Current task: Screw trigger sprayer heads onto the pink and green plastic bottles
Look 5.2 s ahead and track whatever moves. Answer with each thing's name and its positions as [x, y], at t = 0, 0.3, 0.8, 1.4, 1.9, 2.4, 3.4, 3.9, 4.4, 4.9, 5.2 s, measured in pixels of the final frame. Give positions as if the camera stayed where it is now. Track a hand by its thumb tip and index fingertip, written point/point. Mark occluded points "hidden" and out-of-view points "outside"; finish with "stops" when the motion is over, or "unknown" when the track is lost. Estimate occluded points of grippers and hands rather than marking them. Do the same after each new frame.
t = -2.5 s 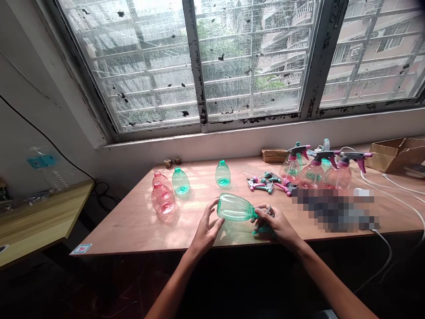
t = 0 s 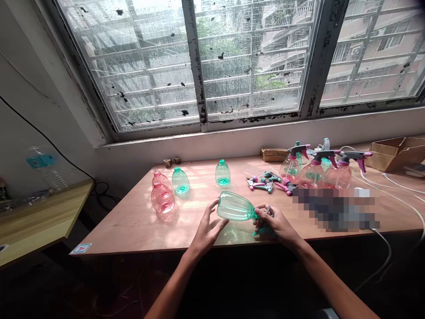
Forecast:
green plastic bottle: [235, 207] [236, 207] [234, 210] [227, 218] [212, 206] [242, 181] [268, 159] stops
grey and teal trigger sprayer head: [265, 217] [266, 218] [265, 225] [260, 233] [246, 199] [261, 167] [271, 143] stops
green plastic bottle: [222, 174] [222, 174] [222, 174] [222, 174] [222, 174] [222, 174] [222, 174] [222, 174] [219, 179] [216, 209] [217, 210]
grey and teal trigger sprayer head: [264, 186] [264, 186] [264, 186] [264, 186] [264, 186] [264, 186] [264, 186] [264, 186] [277, 187] [302, 190] [295, 197]
left hand: [226, 219]/[221, 200] [226, 219]/[222, 200] [225, 219]/[218, 205] [218, 211]/[220, 204] [194, 206]/[212, 199] [230, 227]/[219, 202] [221, 222]/[216, 205] [221, 178]/[212, 166] [226, 183]/[214, 175] [221, 217]/[209, 198] [222, 220]/[211, 199]
right hand: [256, 210]/[256, 212] [257, 208]/[259, 216] [256, 211]/[258, 219] [252, 224]/[252, 228] [269, 206]/[245, 210] unknown

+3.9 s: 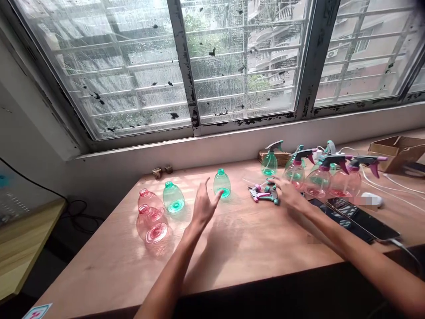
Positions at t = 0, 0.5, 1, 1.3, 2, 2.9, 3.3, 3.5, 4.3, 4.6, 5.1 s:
green plastic bottle: [222, 184] [220, 194] [223, 239] [225, 241] [230, 245] [234, 248] [237, 252] [238, 251] [238, 249] [237, 251] [237, 255]
grey and teal trigger sprayer head: [269, 196] [289, 202] [335, 215] [326, 225] [322, 224] [279, 237] [280, 237] stops
left hand: [224, 194]/[211, 180] [230, 199]/[215, 188] [231, 249]/[213, 226] [232, 254]/[216, 227] [238, 262]/[222, 229] [221, 253]/[213, 226] [240, 282]/[221, 229] [230, 260]/[221, 229] [236, 275]/[217, 228] [227, 258]/[221, 229] [229, 263]/[218, 228]

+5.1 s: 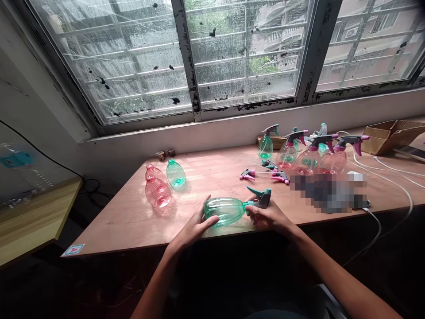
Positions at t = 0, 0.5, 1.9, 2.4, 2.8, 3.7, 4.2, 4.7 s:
left hand: [217, 216]/[211, 194] [220, 222]/[210, 192] [224, 227]/[214, 193] [219, 218]/[214, 193] [221, 221]/[215, 194] [220, 220]/[216, 194] [221, 223]/[215, 195] [221, 225]/[209, 191]

